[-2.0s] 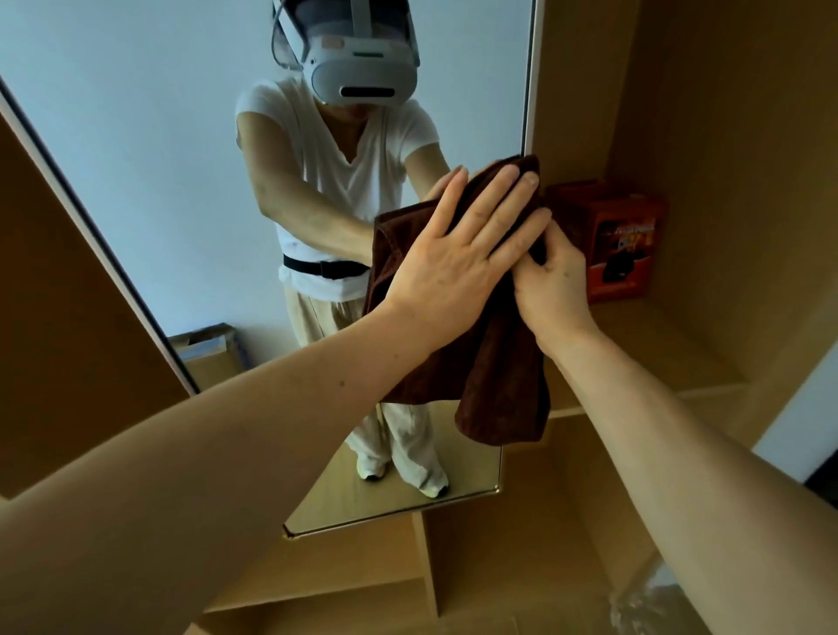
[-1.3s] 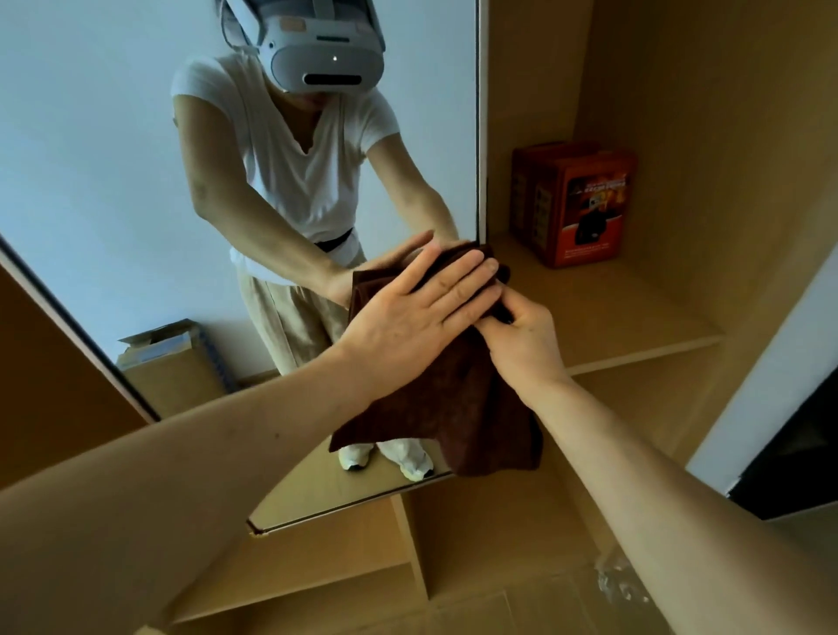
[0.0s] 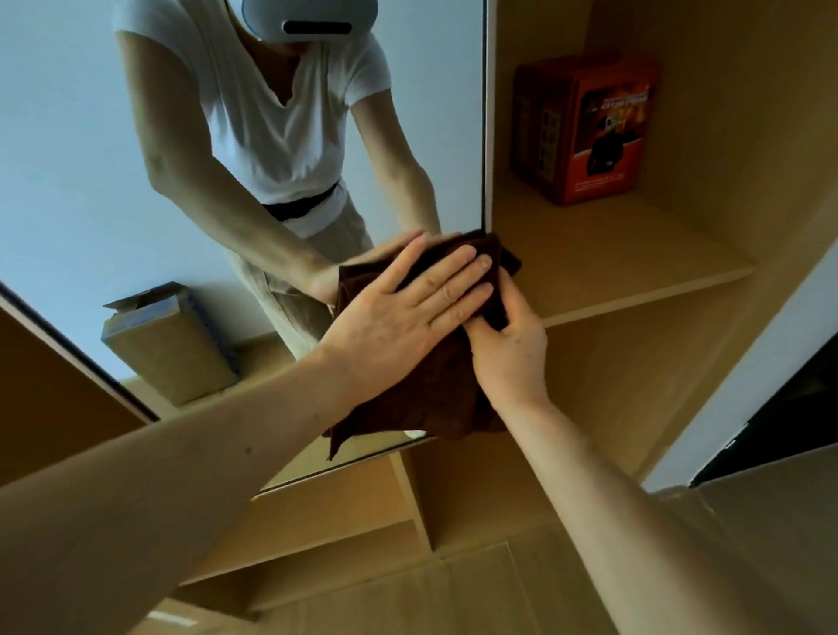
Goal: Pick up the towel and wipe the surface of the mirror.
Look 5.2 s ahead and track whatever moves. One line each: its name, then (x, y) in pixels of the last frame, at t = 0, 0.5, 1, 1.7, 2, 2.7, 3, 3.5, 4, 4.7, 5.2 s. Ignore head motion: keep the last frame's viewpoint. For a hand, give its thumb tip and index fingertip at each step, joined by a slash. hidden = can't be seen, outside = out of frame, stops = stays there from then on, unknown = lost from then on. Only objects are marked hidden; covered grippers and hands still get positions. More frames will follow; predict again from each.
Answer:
dark brown towel: (429, 347) (438, 377) (453, 391) (471, 411) (457, 447) (393, 473) (408, 465) (391, 475) (477, 449) (390, 478) (311, 505)
left hand: (441, 321)/(492, 272) (440, 368)/(481, 325) (440, 409)/(477, 368) (463, 435)/(454, 434) (452, 451)/(442, 445) (361, 485)/(397, 487) (324, 484)/(330, 470) (286, 481)/(288, 469) (287, 484)/(291, 468) (286, 492)/(289, 476) (286, 490)/(297, 502)
right hand: (467, 296)/(482, 251) (467, 349)/(498, 308) (469, 392)/(494, 358) (481, 399)/(494, 365) (478, 435)/(484, 415) (413, 456)/(401, 440) (422, 446)/(401, 432) (372, 464)/(369, 436) (477, 420)/(479, 408) (387, 458)/(389, 449) (314, 492)/(318, 480)

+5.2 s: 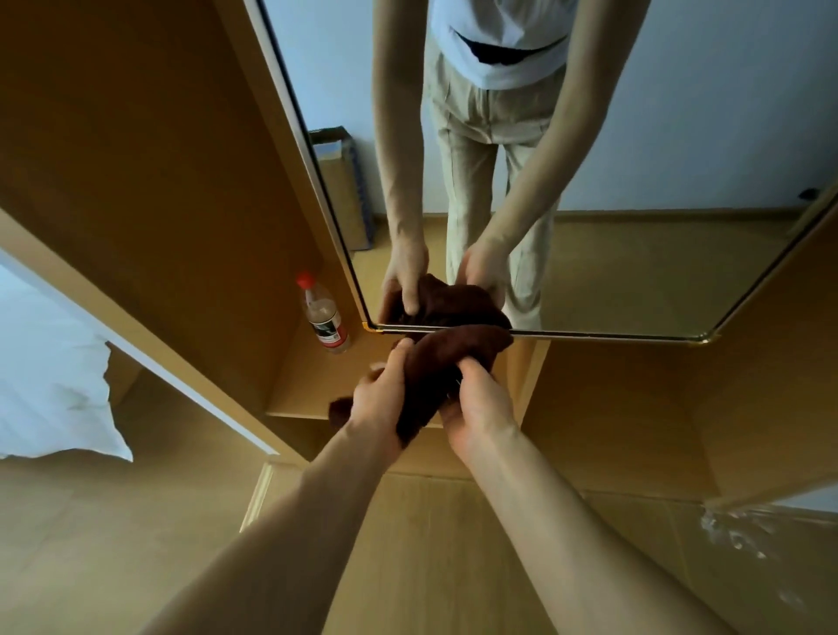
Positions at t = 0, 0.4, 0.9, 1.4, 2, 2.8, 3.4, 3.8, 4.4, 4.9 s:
dark brown towel: (436, 369) (463, 374) (451, 356) (362, 344) (334, 299) outside outside hidden hidden hidden
left hand: (414, 343)/(416, 364) (442, 356)/(471, 360) (434, 347)/(443, 335) (346, 337)/(348, 318) (353, 305)/(340, 277) unknown
right hand: (446, 355)/(449, 345) (471, 382)/(462, 349) (524, 336)/(515, 331) (521, 334)/(524, 325) (518, 333)/(520, 325) outside unknown

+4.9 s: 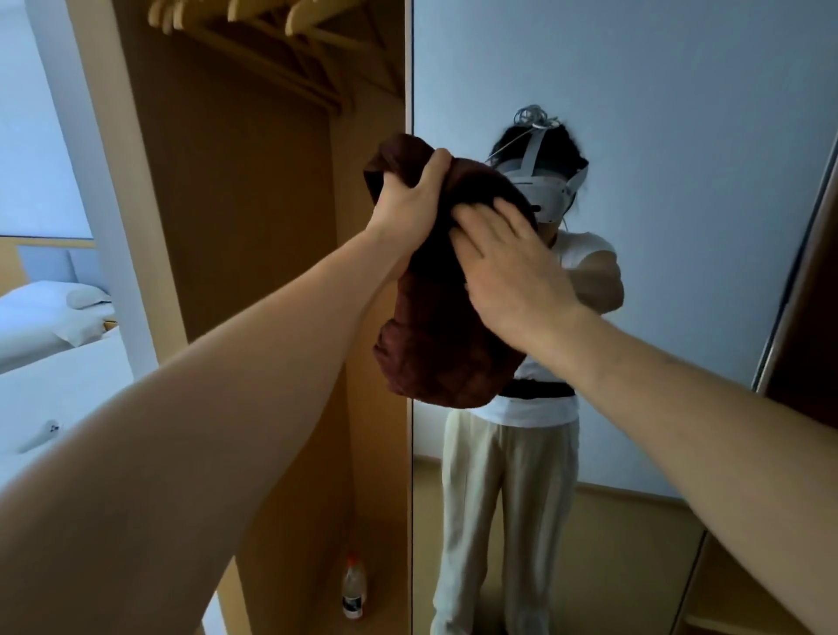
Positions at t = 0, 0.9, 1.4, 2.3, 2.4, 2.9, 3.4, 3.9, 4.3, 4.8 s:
dark brown towel: (443, 281) (452, 237) (471, 213) (475, 111) (474, 84) outside (459, 163) (482, 183) (478, 18) (463, 213)
left hand: (450, 152)/(423, 167) (447, 99)/(412, 105) (446, 66)/(417, 81) outside outside outside (431, 5)/(408, 17) (441, 37)/(405, 46) outside (421, 89)/(404, 105)
right hand: (466, 259)/(458, 217) (475, 217)/(454, 177) (512, 170)/(482, 152) (502, 59)/(473, 30) (505, 27)/outside outside (477, 131)/(472, 90) (527, 123)/(499, 118) outside (502, 163)/(479, 159)

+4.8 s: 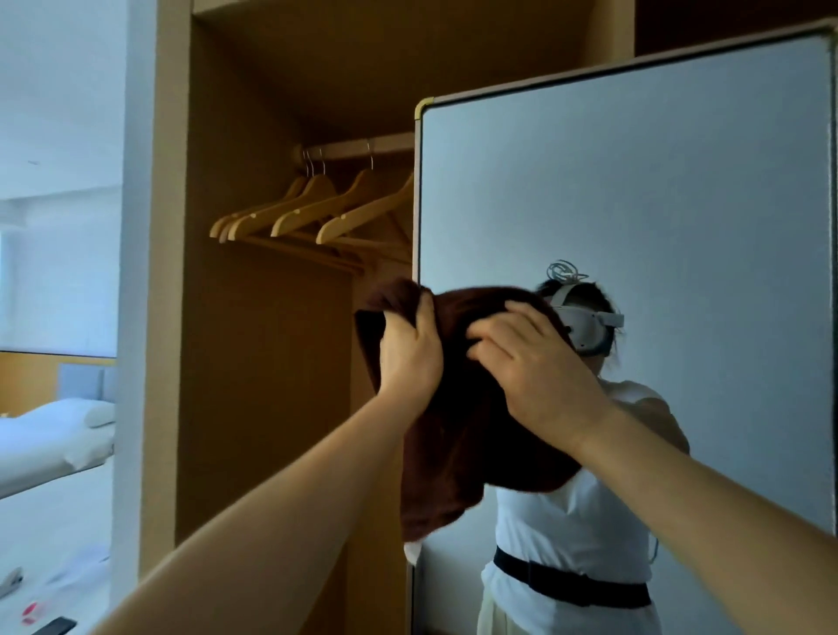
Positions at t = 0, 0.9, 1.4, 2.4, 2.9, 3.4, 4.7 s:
dark brown towel: (465, 399) (444, 482) (573, 475) outside (712, 341) (617, 571) outside
left hand: (424, 292)/(411, 297) (459, 360)/(425, 349) (534, 298)/(559, 322) (530, 475)/(539, 469) (477, 498)/(486, 486) (515, 523)/(518, 440) outside/(718, 526)
right hand: (500, 358)/(478, 352) (484, 437)/(461, 439) (568, 358)/(571, 333) outside (723, 237)/(695, 200) (529, 556)/(505, 515) (736, 632)/(701, 565)

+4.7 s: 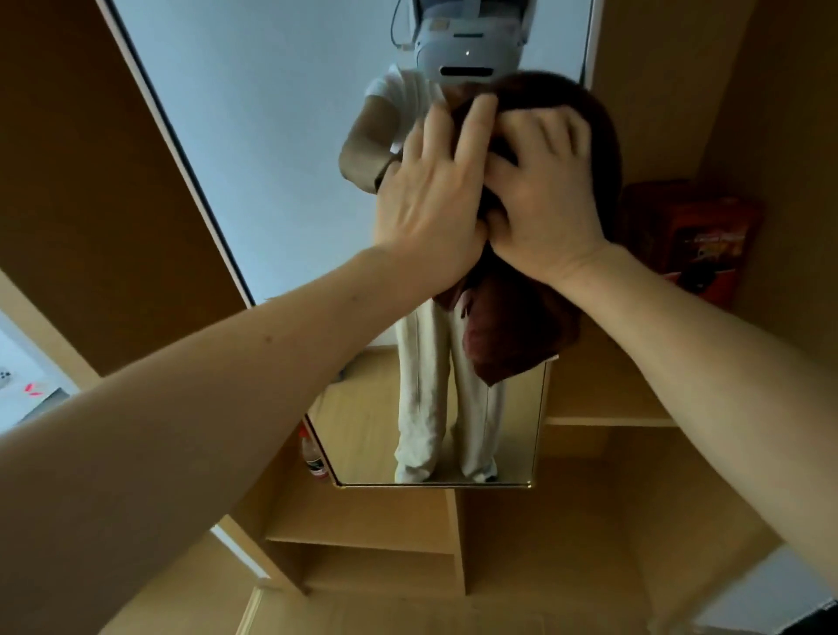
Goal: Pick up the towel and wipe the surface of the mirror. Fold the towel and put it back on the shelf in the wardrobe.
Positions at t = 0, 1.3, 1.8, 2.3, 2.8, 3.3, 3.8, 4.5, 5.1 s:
dark brown towel: (524, 229) (544, 550) outside outside outside hidden hidden hidden hidden
left hand: (474, 202)/(480, 87) (477, 495)/(494, 442) (499, 578)/(515, 499) outside/(549, 576) outside outside unknown
right hand: (489, 190)/(471, 142) (541, 507)/(515, 491) (602, 556)/(554, 528) outside/(545, 626) outside unknown

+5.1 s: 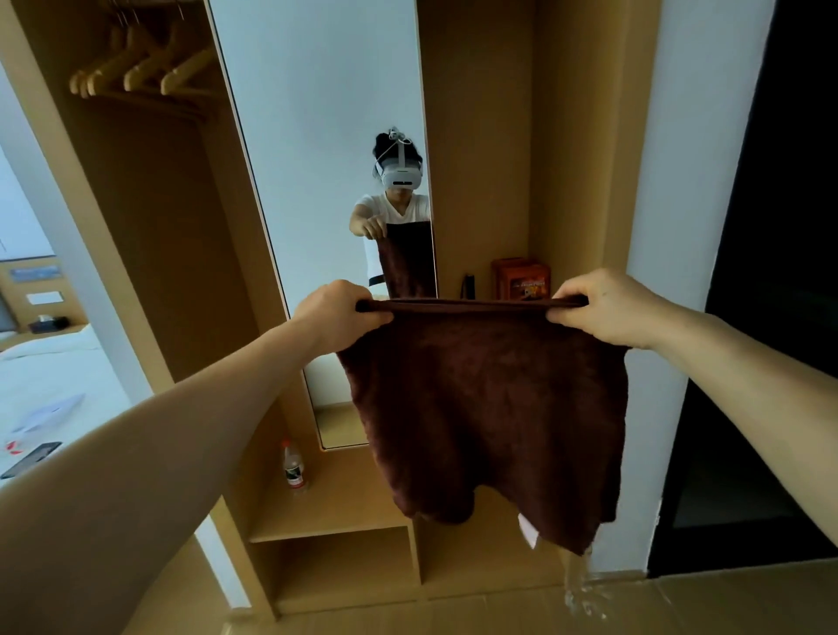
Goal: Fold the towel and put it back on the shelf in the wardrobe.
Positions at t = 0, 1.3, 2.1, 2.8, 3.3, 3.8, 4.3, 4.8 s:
dark brown towel: (491, 406) (485, 384) (481, 378) (487, 394) (477, 360) (471, 384) (460, 394) (458, 383)
left hand: (390, 311)/(373, 321) (473, 242)/(482, 262) (471, 340)/(475, 349) (470, 322)/(491, 337) (438, 248)/(475, 268) (435, 311)/(443, 318) (443, 338)/(436, 328) (432, 349)/(430, 349)
right hand: (542, 310)/(546, 316) (466, 290)/(457, 265) (526, 230)/(523, 221) (531, 231)/(524, 235) (532, 306)/(460, 355) (515, 310)/(501, 312) (490, 361)/(488, 314) (493, 356)/(485, 344)

